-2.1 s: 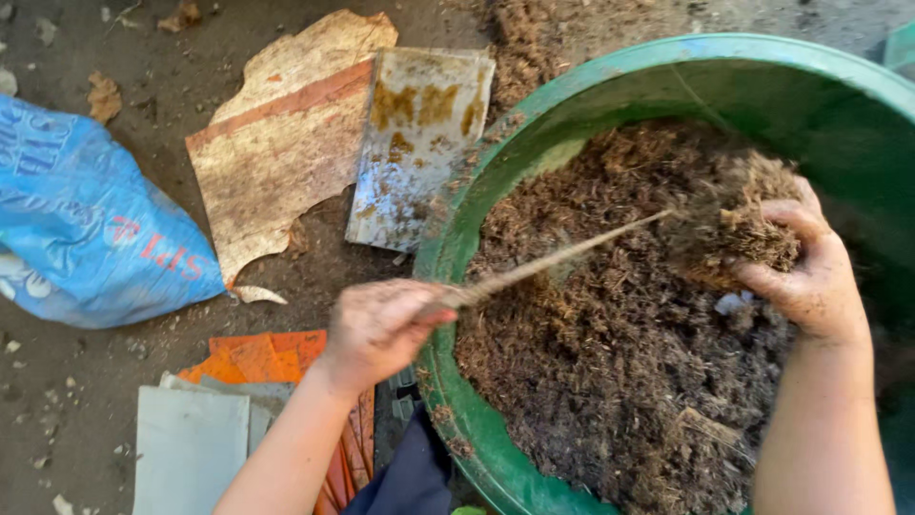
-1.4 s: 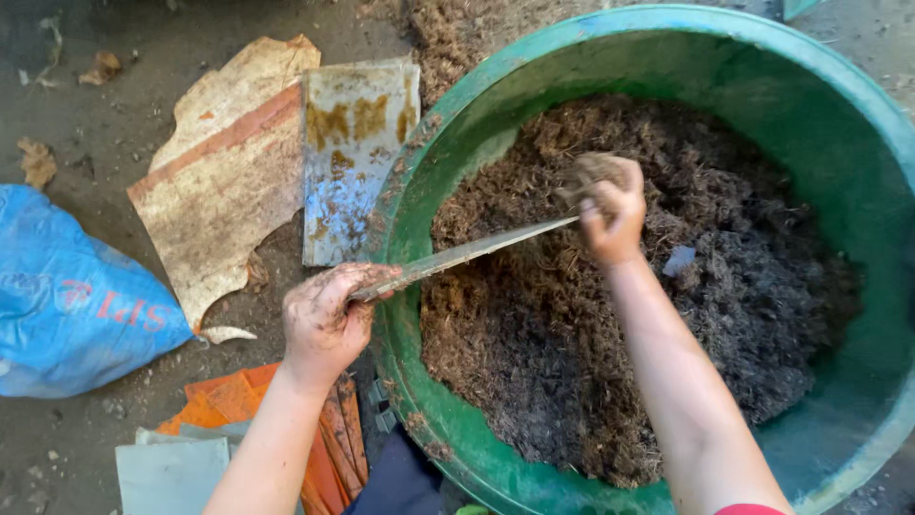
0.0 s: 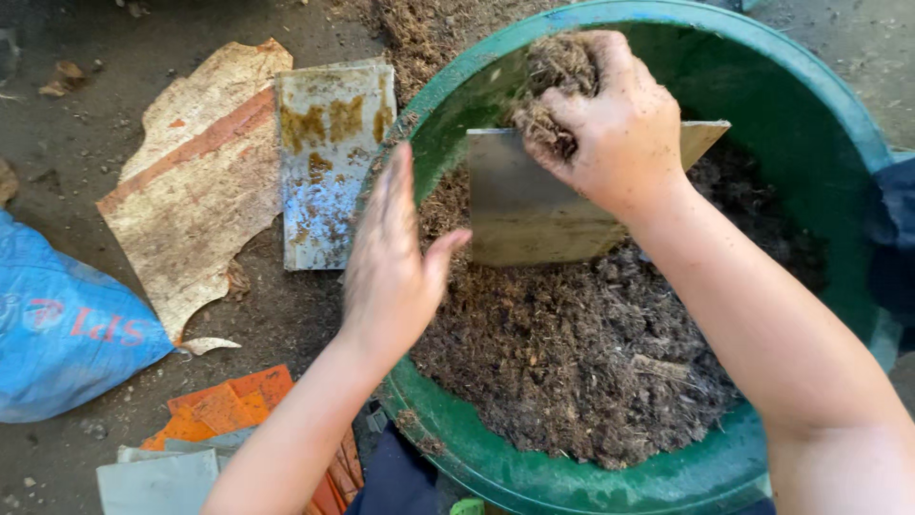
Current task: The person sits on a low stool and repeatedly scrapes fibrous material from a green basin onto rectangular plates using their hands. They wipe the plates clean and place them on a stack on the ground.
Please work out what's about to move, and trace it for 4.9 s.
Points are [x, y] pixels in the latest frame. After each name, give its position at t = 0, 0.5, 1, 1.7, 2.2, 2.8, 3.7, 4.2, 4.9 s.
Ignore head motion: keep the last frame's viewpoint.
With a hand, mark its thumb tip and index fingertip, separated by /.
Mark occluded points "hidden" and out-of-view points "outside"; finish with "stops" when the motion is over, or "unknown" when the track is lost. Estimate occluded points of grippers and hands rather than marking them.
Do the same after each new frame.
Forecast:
pale gray rectangular plate: [550, 200] [575, 203] [448, 237] [378, 250] [471, 265] [452, 275] [485, 133] [403, 178] [40, 360]
handful of brown fiber: [555, 93] [757, 128] [563, 233] [478, 267] [417, 291] [388, 285] hidden hidden hidden
left hand: [462, 236]/[408, 159] [516, 172]/[505, 160] [383, 228]/[376, 217] [270, 284]/[264, 282] [376, 277]/[366, 267] [356, 283]/[347, 276] [468, 103]/[471, 82] [317, 155]/[304, 118] outside
right hand: [536, 136]/[551, 107] [780, 104]/[771, 83] [565, 226]/[575, 212] [510, 363]/[491, 332] [427, 314]/[418, 271] [383, 241]/[392, 198] [605, 227]/[599, 174] [662, 249]/[654, 196] [696, 217]/[704, 161]

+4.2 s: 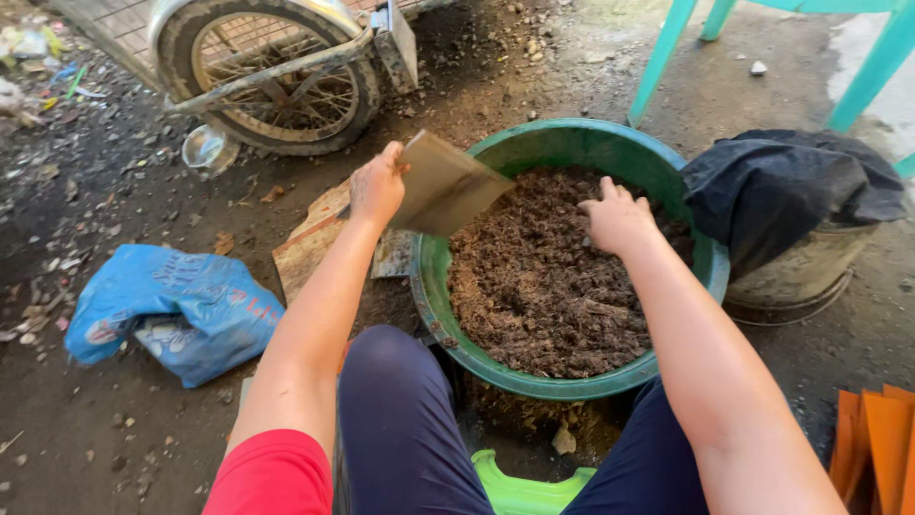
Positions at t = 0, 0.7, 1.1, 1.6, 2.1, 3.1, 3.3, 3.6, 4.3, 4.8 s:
pale gray rectangular plate: [440, 189] [252, 284] [243, 465] [273, 443] stops
brown-stained rectangular plate: [392, 252] [392, 252] [392, 252] [392, 252] [392, 252] [411, 225] [411, 225] [412, 227] [377, 219] [367, 225]
left hand: [405, 163]/[403, 147] [156, 317]/[158, 316] outside [300, 344]/[284, 334] [389, 288]/[387, 288] [376, 283]/[385, 292] [378, 285]/[382, 288] [386, 284]/[389, 297] [315, 268]/[315, 278] [268, 305]/[273, 306]
right hand: [586, 229]/[578, 204] [601, 209]/[602, 184] [598, 228]/[596, 205] [563, 354]/[541, 334] [526, 377]/[532, 338] [526, 384]/[534, 345] [526, 385]/[535, 346] [526, 384]/[536, 346] [514, 388]/[510, 343] [494, 323]/[474, 287]

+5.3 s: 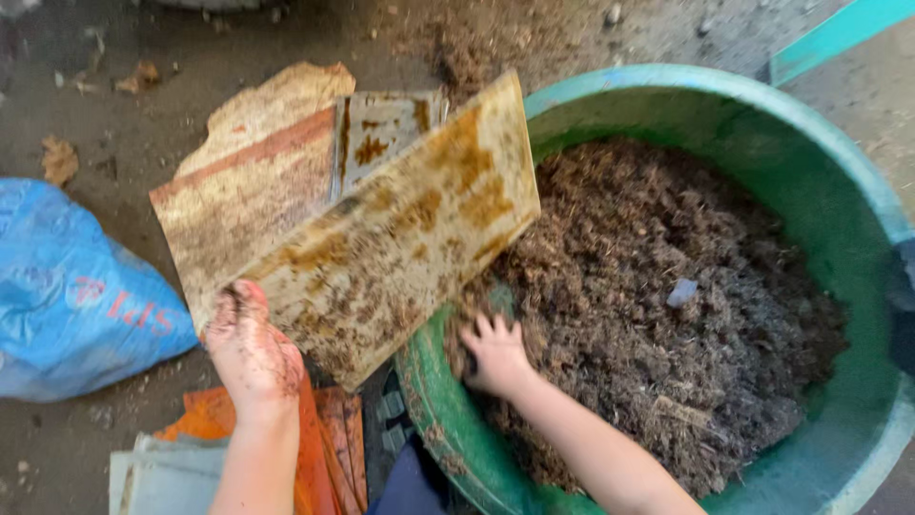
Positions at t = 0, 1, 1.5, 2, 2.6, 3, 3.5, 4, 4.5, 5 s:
brown-stained rectangular plate: [393, 236] [468, 291] [466, 281] [451, 290] [457, 282] [472, 287] [473, 288] [502, 283] [513, 285] [516, 278]
handful of brown fiber: [479, 318] [424, 293] [430, 267] [563, 224] [567, 260] [453, 250] [589, 260] [549, 309] [470, 351] [445, 339]
left hand: [241, 288]/[255, 300] [380, 292]/[354, 261] [360, 265]/[351, 246] [371, 270]/[355, 251] [377, 269]/[357, 246] [379, 275]/[360, 250] [391, 272]/[373, 252] [416, 268]/[402, 246] [419, 314]/[416, 297] [439, 373]/[425, 357]
right hand: [469, 386]/[464, 325] [393, 310]/[396, 269] [426, 278]/[429, 254] [539, 223]/[550, 196] [543, 273]/[561, 244] [454, 262]/[438, 231] [561, 275]/[570, 233] [541, 323]/[563, 288] [459, 376]/[462, 341] [443, 347]/[428, 305]

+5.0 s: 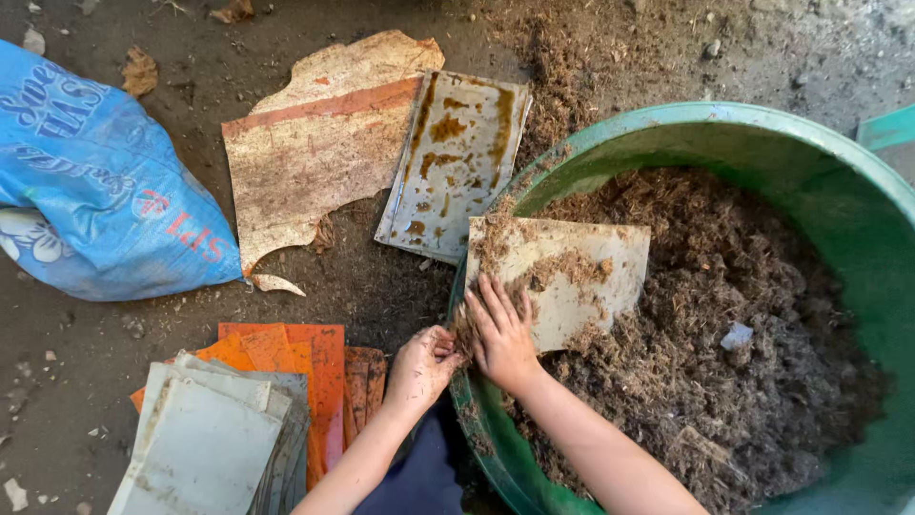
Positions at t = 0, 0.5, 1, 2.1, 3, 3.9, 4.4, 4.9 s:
brown-stained rectangular plate: [555, 283] [548, 291] [551, 292] [524, 299] [510, 292] [535, 295] [501, 295] [490, 295]
handful of brown fiber: [479, 326] [536, 212] [623, 313] [565, 213] [527, 309] [549, 291] [607, 247] [618, 244]
left hand: [461, 358]/[451, 340] [458, 356]/[448, 336] [445, 313]/[444, 300] [447, 302]/[438, 289] [432, 292]/[421, 281] [456, 323]/[449, 297] [439, 322]/[433, 294] [437, 303]/[422, 285]
right hand: [473, 333]/[470, 290] [533, 227]/[545, 184] [606, 323]/[629, 295] [554, 222]/[576, 194] [522, 315]/[529, 286] [541, 320]/[560, 271] [583, 244]/[606, 221] [588, 248]/[605, 220]

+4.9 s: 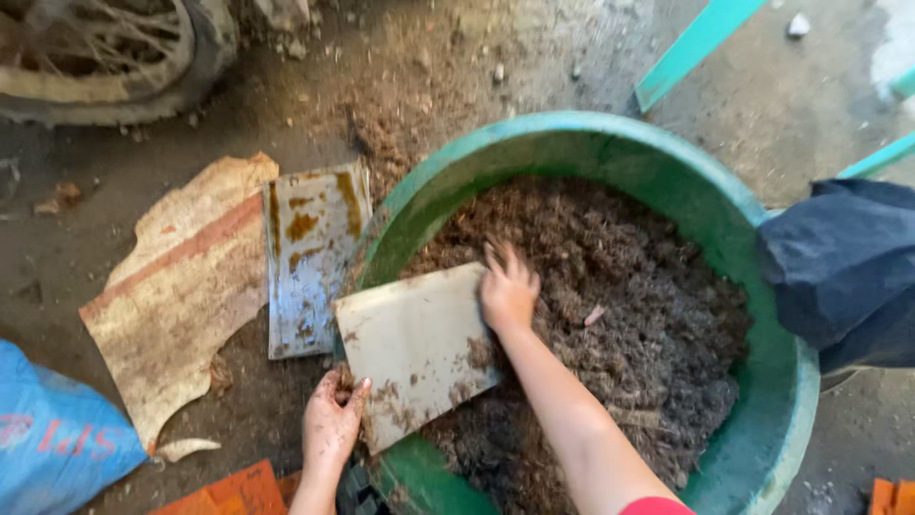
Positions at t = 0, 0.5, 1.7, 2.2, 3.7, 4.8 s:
brown-stained rectangular plate: [422, 352] [409, 320] [414, 342] [420, 338] [435, 327] [443, 325]
handful of brown fiber: [503, 260] hidden [608, 299] [408, 332] [551, 345] [535, 293]
left hand: [366, 386]/[348, 374] [337, 334]/[311, 313] [330, 381]/[304, 360] [331, 367]/[310, 348] [349, 351]/[335, 336] [361, 348]/[346, 329]
right hand: [479, 274]/[484, 244] [499, 368]/[506, 333] [576, 329]/[586, 282] [400, 361]/[420, 301] [512, 373]/[538, 341] [522, 297]/[536, 271]

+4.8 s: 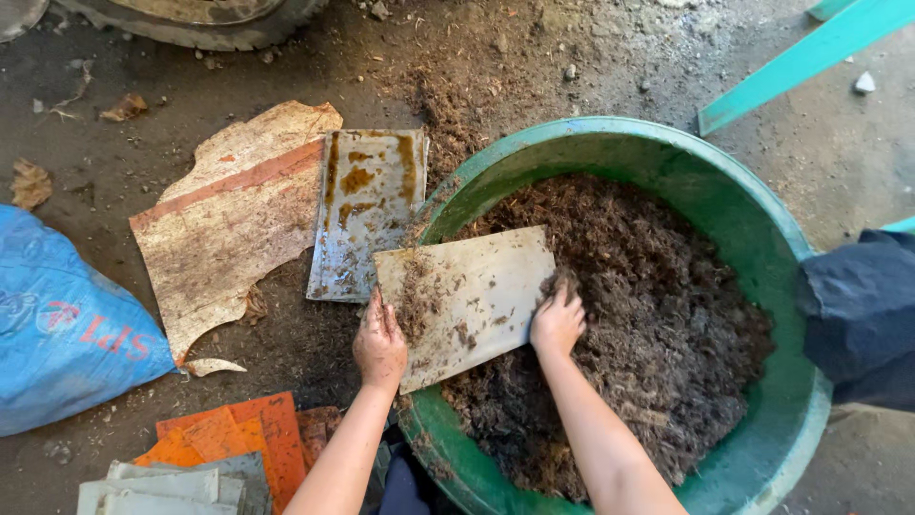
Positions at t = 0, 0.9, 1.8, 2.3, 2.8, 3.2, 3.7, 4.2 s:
brown-stained rectangular plate: [465, 303] [482, 302] [488, 298] [501, 303] [490, 310] [490, 293] stops
handful of brown fiber: [560, 289] [466, 272] [414, 244] [449, 230] [538, 253] [597, 269] [445, 299] [451, 312]
left hand: [390, 308]/[377, 288] [405, 305]/[394, 286] [421, 356]/[407, 328] [417, 358]/[414, 334] [411, 321]/[404, 312] [418, 289]/[413, 275] [412, 281]/[409, 279] [411, 284]/[410, 279]
right hand: [548, 291]/[565, 269] [459, 295]/[457, 260] [415, 267]/[398, 234] [440, 244]/[441, 207] [580, 268]/[583, 234] [585, 285]/[589, 252] [429, 312]/[429, 280] [450, 326]/[449, 314]

